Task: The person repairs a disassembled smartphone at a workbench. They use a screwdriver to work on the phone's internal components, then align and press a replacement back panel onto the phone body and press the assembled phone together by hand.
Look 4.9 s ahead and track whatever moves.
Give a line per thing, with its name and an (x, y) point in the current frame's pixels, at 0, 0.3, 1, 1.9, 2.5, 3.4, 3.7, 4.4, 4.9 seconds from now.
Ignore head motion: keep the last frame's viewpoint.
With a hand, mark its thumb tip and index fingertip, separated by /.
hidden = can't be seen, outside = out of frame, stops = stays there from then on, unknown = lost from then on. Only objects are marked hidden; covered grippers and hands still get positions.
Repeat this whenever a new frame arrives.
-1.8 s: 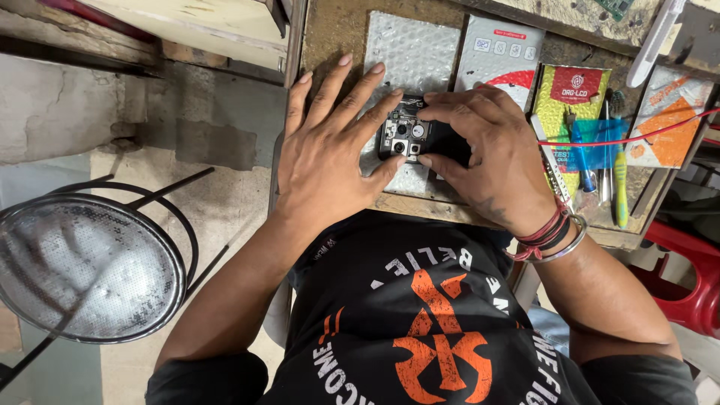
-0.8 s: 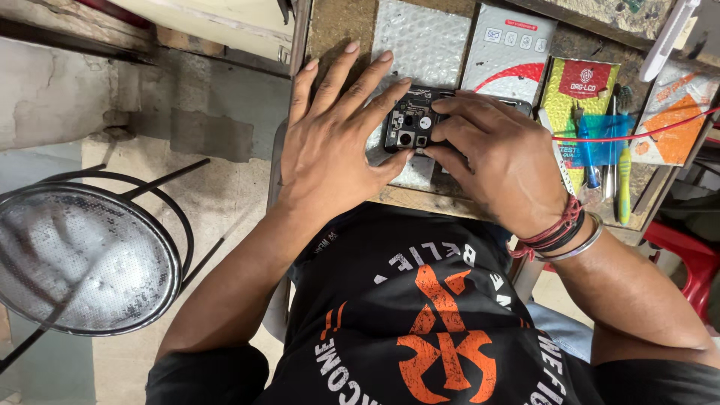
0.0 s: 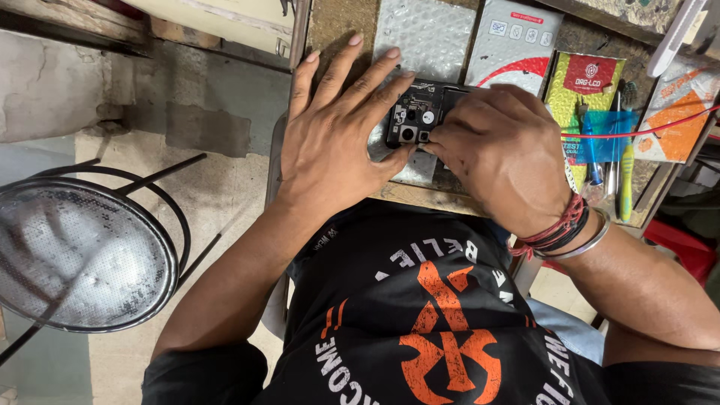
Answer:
black inner phone cover with camera cutouts: (429, 118) (427, 123) (423, 127) (418, 132) (419, 140) (415, 143) (413, 142) (411, 141) (407, 144)
left hand: (405, 152)/(408, 78) (403, 156)/(403, 83) (393, 165)/(393, 91) (389, 173)/(387, 105) (392, 179)/(392, 121) (397, 176)/(392, 107) (417, 173)/(416, 99) (427, 165)/(417, 91) (432, 164)/(424, 97)
right hand: (438, 154)/(443, 137) (427, 158)/(432, 145) (426, 167)/(424, 155) (429, 188)/(413, 176) (419, 191)/(430, 192) (414, 183)/(417, 136) (427, 176)/(434, 124) (433, 169)/(442, 122) (443, 171)/(449, 121)

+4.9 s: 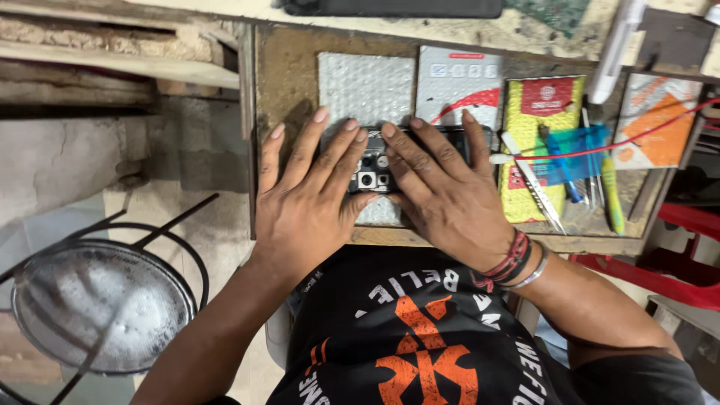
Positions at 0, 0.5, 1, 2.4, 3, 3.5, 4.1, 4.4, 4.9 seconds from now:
blue precision screwdriver: (560, 166) (560, 166) (583, 190) outside outside (490, 90) (470, 86) (465, 85) (463, 87)
left hand: (377, 196)/(360, 135) (386, 201)/(369, 136) (404, 204)/(380, 142) (361, 209)/(350, 118) (349, 181)/(332, 117) (369, 118)/(366, 72) (380, 124)/(373, 82) (386, 128)/(383, 80) (389, 128)/(382, 89)
right hand: (395, 199)/(391, 153) (533, 198)/(542, 186) (610, 212)/(624, 206) outside outside (500, 93)/(559, 83) (464, 93)/(508, 85) stops

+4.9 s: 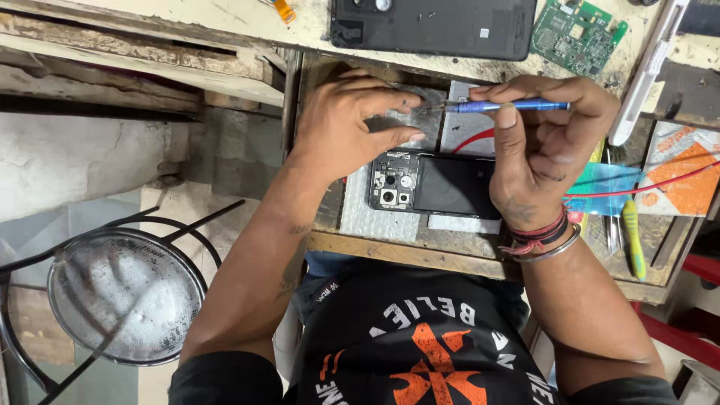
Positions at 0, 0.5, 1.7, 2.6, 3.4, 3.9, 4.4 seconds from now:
blue precision screwdriver: (498, 106) (482, 106) (492, 109) stops
left hand: (421, 140)/(417, 101) (415, 125)/(407, 107) (414, 119)/(409, 109) stops
right hand: (501, 107)/(548, 98) (482, 107)/(525, 98) (488, 114)/(529, 106) (499, 99)/(541, 84) (492, 106)/(536, 93) stops

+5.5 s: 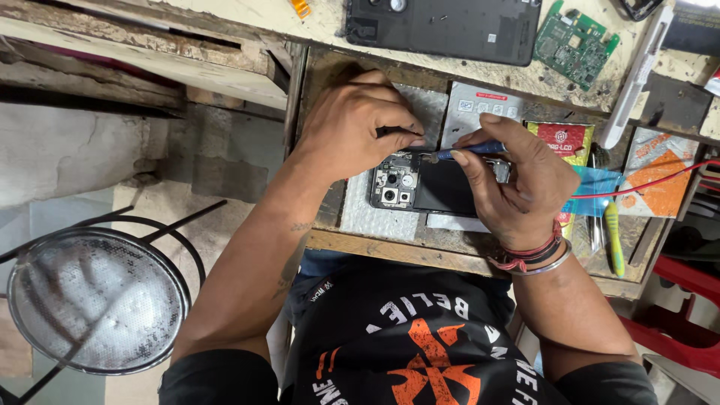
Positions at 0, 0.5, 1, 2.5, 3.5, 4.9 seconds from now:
blue precision screwdriver: (465, 151) (422, 154) (427, 157) (486, 123) (480, 127) (447, 151)
right hand: (457, 147)/(487, 124) (431, 168)/(431, 153) (426, 160)/(431, 143) (469, 127)/(520, 116) (462, 133)/(512, 120) (431, 157)/(468, 119)

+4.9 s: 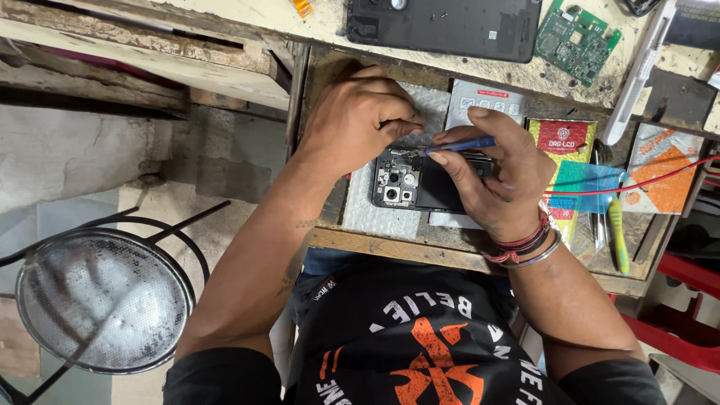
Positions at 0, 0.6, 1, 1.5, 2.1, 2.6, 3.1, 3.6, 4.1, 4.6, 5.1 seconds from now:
blue precision screwdriver: (454, 145) (413, 154) (408, 153) (416, 152) (412, 151) (490, 116) (485, 118) (482, 118) (478, 129) (433, 142) (404, 149)
left hand: (417, 132)/(415, 119) (416, 129)/(410, 118) (418, 125)/(413, 113) (407, 114)/(417, 108) (403, 117)/(412, 110) (421, 132)/(414, 114) (421, 134)/(412, 114) (420, 127)/(417, 114) (406, 114)/(418, 100) (412, 122)/(417, 108) (404, 116)/(415, 104)
right hand: (438, 151)/(477, 112) (413, 167)/(413, 136) (411, 160)/(414, 132) (411, 162)/(420, 126) (408, 166)/(418, 124) (468, 119)/(529, 103) (461, 122)/(516, 108) (458, 121)/(509, 103) (451, 133)/(515, 100) (414, 147)/(446, 103) (400, 162)/(399, 124)

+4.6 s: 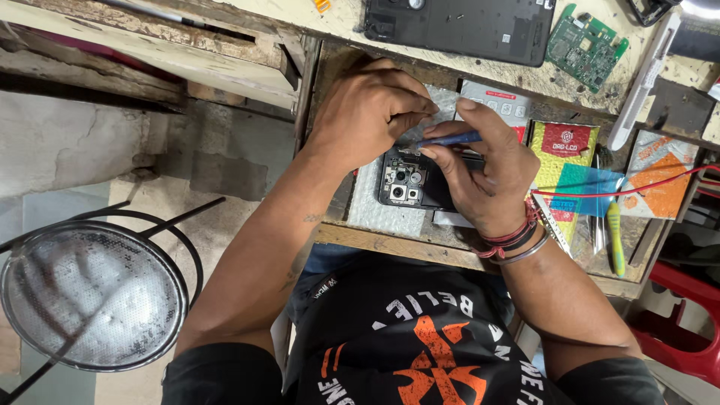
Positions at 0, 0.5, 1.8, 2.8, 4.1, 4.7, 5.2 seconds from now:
blue precision screwdriver: (447, 141) (417, 147) hidden (496, 111) (461, 148) (427, 154) (397, 165)
left hand: (423, 121)/(429, 108) (415, 115)/(427, 103) (409, 109)/(427, 96) (431, 125)/(420, 105) (433, 143)/(433, 104) (422, 143)/(434, 107) (416, 137)/(437, 107)
right hand: (426, 145)/(463, 102) (411, 159)/(414, 121) (410, 157)/(405, 119) (471, 117)/(531, 85) (439, 160)/(483, 109) (413, 162)/(441, 119) (397, 173)/(395, 144)

